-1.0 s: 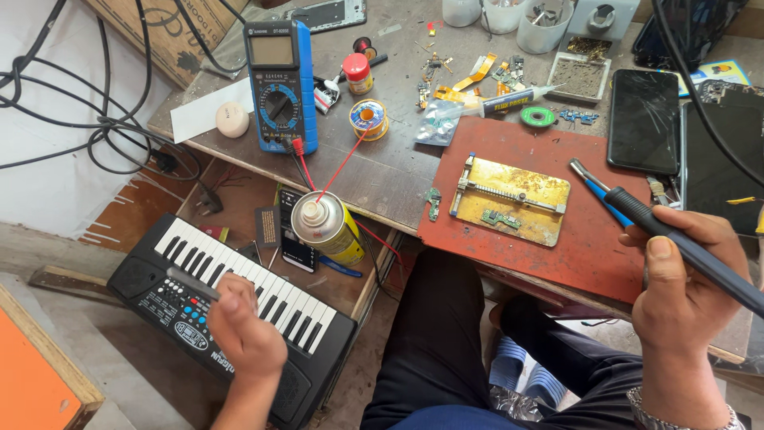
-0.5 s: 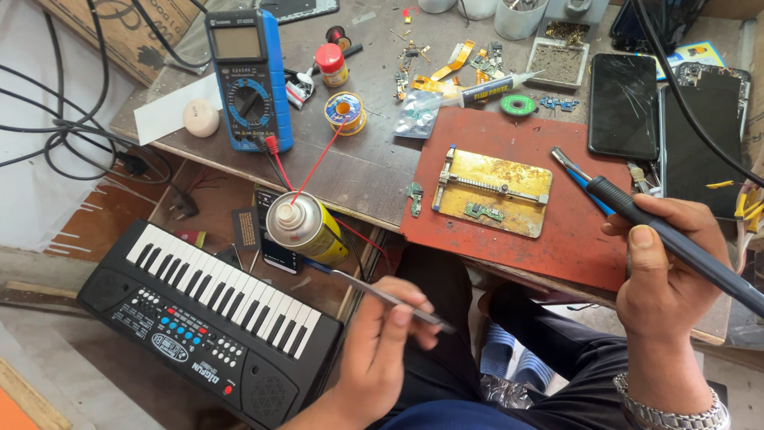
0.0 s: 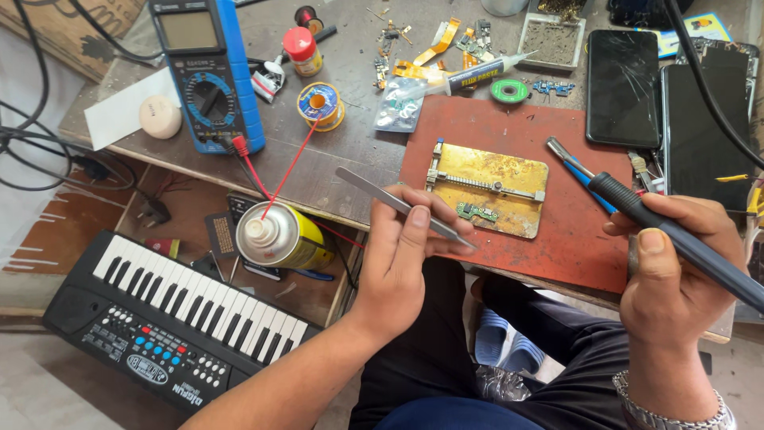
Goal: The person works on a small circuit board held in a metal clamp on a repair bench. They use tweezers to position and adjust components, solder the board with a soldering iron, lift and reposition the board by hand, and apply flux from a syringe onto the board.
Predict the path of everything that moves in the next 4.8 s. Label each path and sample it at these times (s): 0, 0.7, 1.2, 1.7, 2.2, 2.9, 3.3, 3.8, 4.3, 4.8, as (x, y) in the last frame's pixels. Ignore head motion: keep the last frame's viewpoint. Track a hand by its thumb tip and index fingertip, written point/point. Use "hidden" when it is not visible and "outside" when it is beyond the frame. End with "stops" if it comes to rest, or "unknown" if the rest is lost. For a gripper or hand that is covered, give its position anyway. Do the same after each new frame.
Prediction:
metal tweezers: (406, 209) (388, 198) (403, 206) (387, 185) (395, 198) (384, 189) (389, 191) (399, 193) (391, 213) (400, 215)
dark grey soldering iron: (671, 233) (662, 215) (625, 213) (632, 219) (637, 222) (619, 214) (634, 222) (607, 197) (609, 210) (614, 220)
left hand: (417, 214)/(429, 203) (432, 201)/(418, 187) (442, 206)/(422, 188) (424, 190)/(402, 173) (432, 194)/(411, 180) (420, 198)/(395, 162) (422, 192)/(423, 172) (428, 195)/(430, 180) (415, 220)/(413, 195) (422, 221)/(421, 193)
right hand: (652, 228)/(653, 208) (627, 203)/(628, 184) (580, 200)/(607, 189) (582, 200)/(606, 191) (585, 202)/(610, 191) (594, 209)/(618, 205) (589, 207)/(615, 201) (610, 217)/(613, 207) (604, 227)/(620, 211) (599, 227)/(618, 217)

